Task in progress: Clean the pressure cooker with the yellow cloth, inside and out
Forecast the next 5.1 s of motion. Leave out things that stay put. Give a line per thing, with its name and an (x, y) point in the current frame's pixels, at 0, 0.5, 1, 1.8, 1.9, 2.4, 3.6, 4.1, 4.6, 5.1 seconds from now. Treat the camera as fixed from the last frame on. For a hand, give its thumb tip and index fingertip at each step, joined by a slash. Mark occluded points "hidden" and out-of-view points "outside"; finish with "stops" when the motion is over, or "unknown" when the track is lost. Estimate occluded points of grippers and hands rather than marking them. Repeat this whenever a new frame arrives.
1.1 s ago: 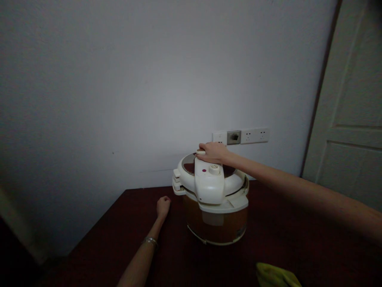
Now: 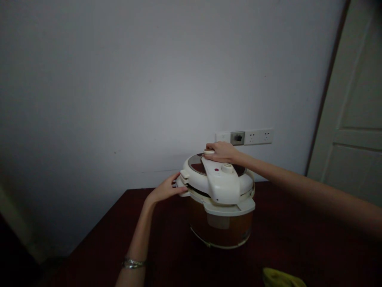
left hand: (185, 188)/(187, 173) (183, 184)/(178, 170) (177, 184)/(173, 167) (178, 184)/(172, 166) (178, 184)/(172, 166) (179, 184)/(172, 166) (179, 184)/(171, 165) (179, 184)/(172, 165) (181, 184)/(178, 170) (182, 186)/(179, 169)

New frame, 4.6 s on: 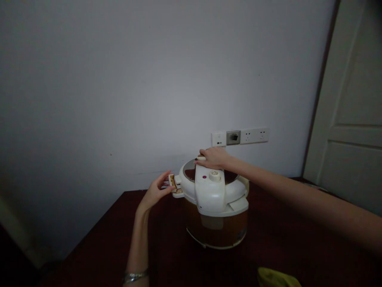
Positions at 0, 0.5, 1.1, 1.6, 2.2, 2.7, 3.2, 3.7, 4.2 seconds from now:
left hand: (174, 186)/(172, 172) (176, 188)/(173, 171) (179, 186)/(176, 170) (180, 186)/(178, 171) (180, 187)/(183, 174) (179, 188)/(175, 170) (179, 188)/(177, 173) (179, 187)/(175, 171) (175, 188)/(173, 173)

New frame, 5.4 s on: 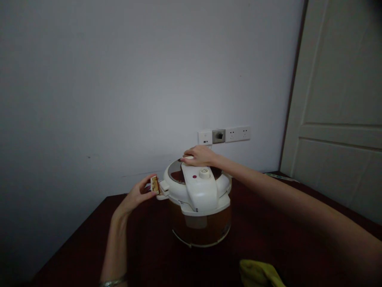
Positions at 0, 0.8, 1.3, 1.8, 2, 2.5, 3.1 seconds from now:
left hand: (157, 191)/(157, 176) (157, 191)/(157, 176) (157, 192)/(158, 176) (156, 192)/(157, 176) (157, 191)/(157, 174) (160, 189)/(158, 172) (135, 176)/(137, 170)
right hand: (182, 160)/(186, 159) (183, 161)/(185, 159) (184, 162)/(184, 160) (184, 162)/(184, 161) (184, 162)/(182, 160) (185, 163)/(180, 152) (258, 232)/(251, 230)

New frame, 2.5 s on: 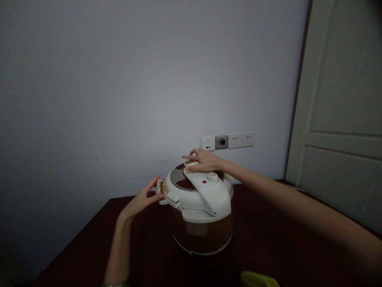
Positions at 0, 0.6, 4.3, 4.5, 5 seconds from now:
brown and white pressure cooker: (202, 226) (202, 226) (237, 226) stops
white pressure cooker lid: (199, 186) (199, 184) (244, 189) stops
left hand: (162, 194)/(161, 176) (140, 181)/(141, 175) (208, 177)/(211, 186) stops
right hand: (188, 169)/(183, 158) (260, 243)/(253, 240) unknown

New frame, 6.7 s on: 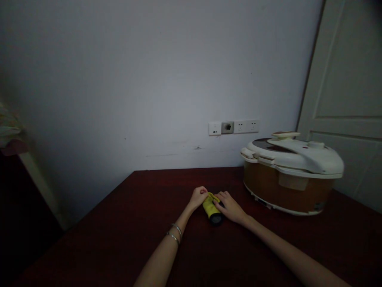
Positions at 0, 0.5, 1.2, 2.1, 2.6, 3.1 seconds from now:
yellow cloth with black edging: (213, 208) (214, 206) (220, 198) (175, 233) (168, 238) (171, 230)
left hand: (206, 195)/(207, 195) (206, 195)/(208, 193) (206, 192)/(204, 193) (162, 259)/(168, 265) (154, 267)/(165, 225) (184, 206)/(189, 201)
right hand: (214, 202)/(212, 199) (216, 197)/(213, 196) (221, 186)/(216, 188) (194, 224)/(190, 211) (184, 247)/(182, 214) (225, 206)/(213, 190)

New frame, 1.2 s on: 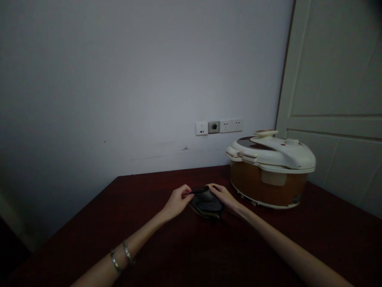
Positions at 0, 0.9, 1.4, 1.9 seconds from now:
yellow cloth with black edging: (207, 203) (158, 247) (151, 253) (152, 246)
left hand: (193, 195)/(192, 197) (143, 280)/(151, 285) outside/(149, 236) (170, 214)/(175, 208)
right hand: (208, 188)/(204, 190) (182, 231)/(177, 217) (170, 260)/(169, 222) (211, 210)/(199, 194)

